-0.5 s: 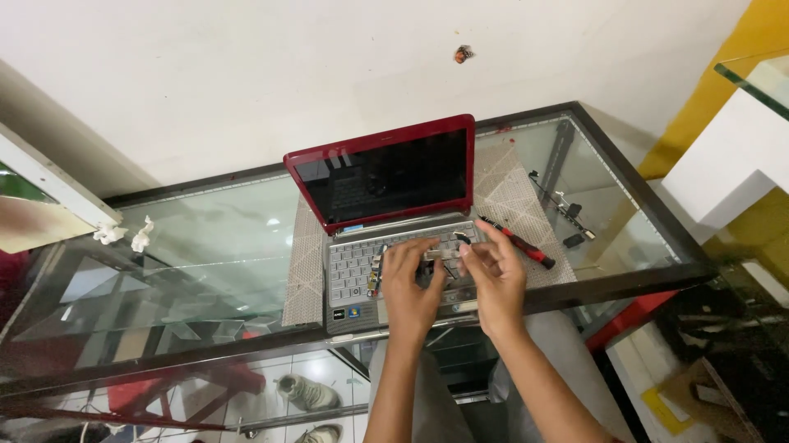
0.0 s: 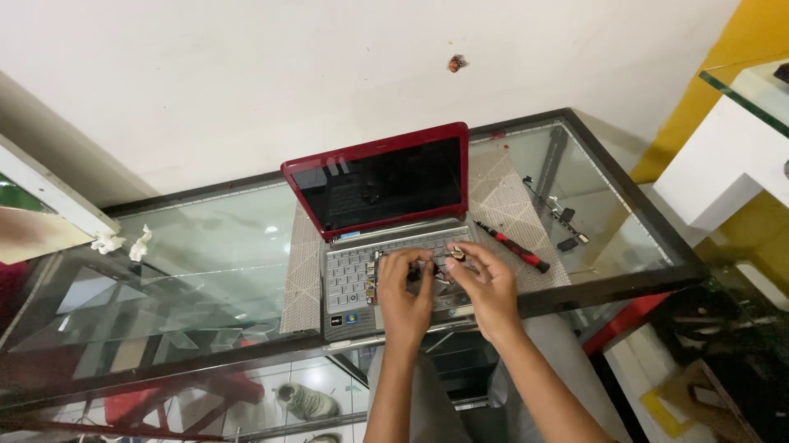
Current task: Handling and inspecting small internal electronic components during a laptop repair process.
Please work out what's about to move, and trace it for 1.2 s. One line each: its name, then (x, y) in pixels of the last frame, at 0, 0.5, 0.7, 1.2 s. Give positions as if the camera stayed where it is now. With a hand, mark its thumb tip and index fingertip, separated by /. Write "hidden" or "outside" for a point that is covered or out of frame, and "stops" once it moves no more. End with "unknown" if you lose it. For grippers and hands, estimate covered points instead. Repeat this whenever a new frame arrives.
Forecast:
small black and silver electronic component: (446, 257) (437, 265) (435, 263) (429, 267)
right hand: (447, 262)/(452, 244) (445, 263)/(448, 256) (442, 263)/(441, 257) (443, 280)/(441, 250)

